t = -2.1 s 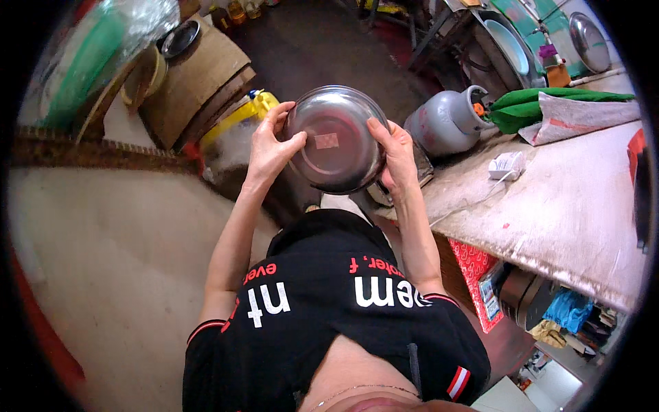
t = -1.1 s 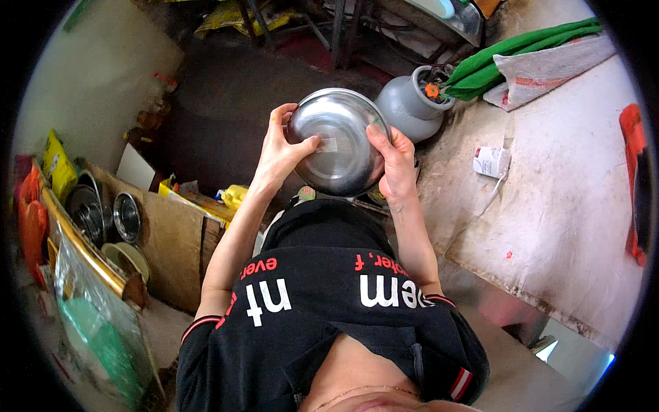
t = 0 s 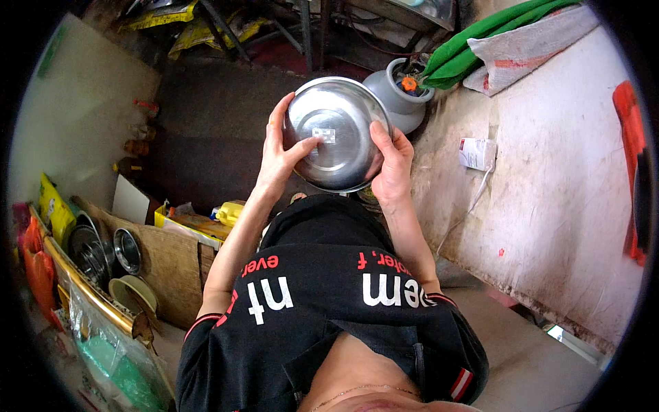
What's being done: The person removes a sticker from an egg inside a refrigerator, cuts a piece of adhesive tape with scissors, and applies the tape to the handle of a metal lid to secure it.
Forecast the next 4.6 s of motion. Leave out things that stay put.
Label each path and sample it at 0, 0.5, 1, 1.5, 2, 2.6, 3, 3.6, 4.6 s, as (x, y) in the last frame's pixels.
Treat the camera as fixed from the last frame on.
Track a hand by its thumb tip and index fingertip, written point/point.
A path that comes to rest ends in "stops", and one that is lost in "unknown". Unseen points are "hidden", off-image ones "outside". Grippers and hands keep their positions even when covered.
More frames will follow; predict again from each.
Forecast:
stainless steel bowl: (336, 134) (336, 128) (293, 143) (296, 154) (311, 153) (312, 147) (304, 154) (307, 159) (311, 158)
left hand: (306, 148)/(292, 97) (267, 119)/(288, 114) (259, 129)/(262, 128) (262, 145)/(265, 140) (271, 137)/(277, 137) (253, 129)/(279, 137) (251, 132)/(274, 138) (257, 136)/(278, 142) (258, 137)/(278, 145)
right hand: (377, 124)/(373, 133) (396, 121)/(380, 110) (400, 172)/(396, 171) (391, 187)/(389, 188) (391, 163)/(390, 161) (324, 153)/(355, 101) (316, 148)/(339, 107) (321, 147)/(336, 119) (323, 163)/(347, 110)

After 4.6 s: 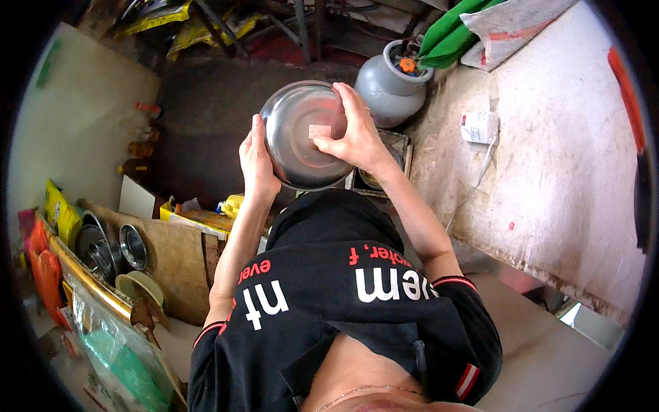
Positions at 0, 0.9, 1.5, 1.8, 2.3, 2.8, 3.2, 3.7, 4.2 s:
stainless steel bowl: (308, 135) (310, 149) (301, 148) (292, 155) (287, 156) (287, 151) (289, 147) stops
left hand: (254, 118)/(274, 124) (256, 136)/(276, 138) (241, 139)/(264, 136) (235, 143)/(259, 142) (237, 146)/(257, 144) (240, 142)/(259, 144) (240, 137)/(261, 140) (246, 139)/(265, 141) (237, 136)/(258, 135)
right hand: (321, 139)/(342, 85) (334, 144)/(330, 97) (323, 148)/(323, 92) (308, 156)/(315, 99) (298, 163)/(312, 107) (294, 151)/(308, 99) (297, 142)/(307, 96) (300, 139)/(308, 97) (303, 138)/(307, 94)

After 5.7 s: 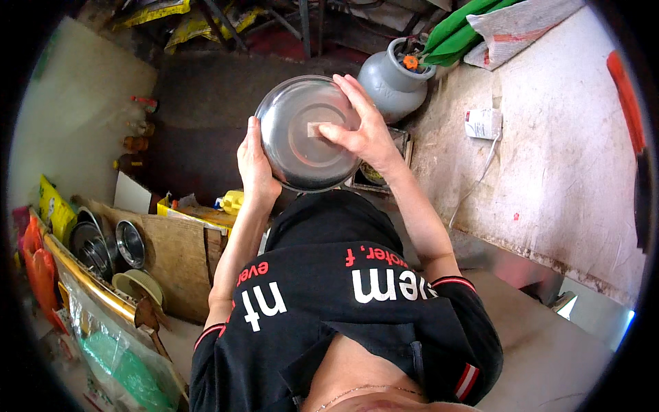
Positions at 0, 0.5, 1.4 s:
left hand: (251, 119)/(273, 126) (249, 119)/(270, 126) (333, 162)/(325, 144)
right hand: (326, 131)/(339, 80) (325, 136)/(336, 79) (343, 109)/(337, 103)

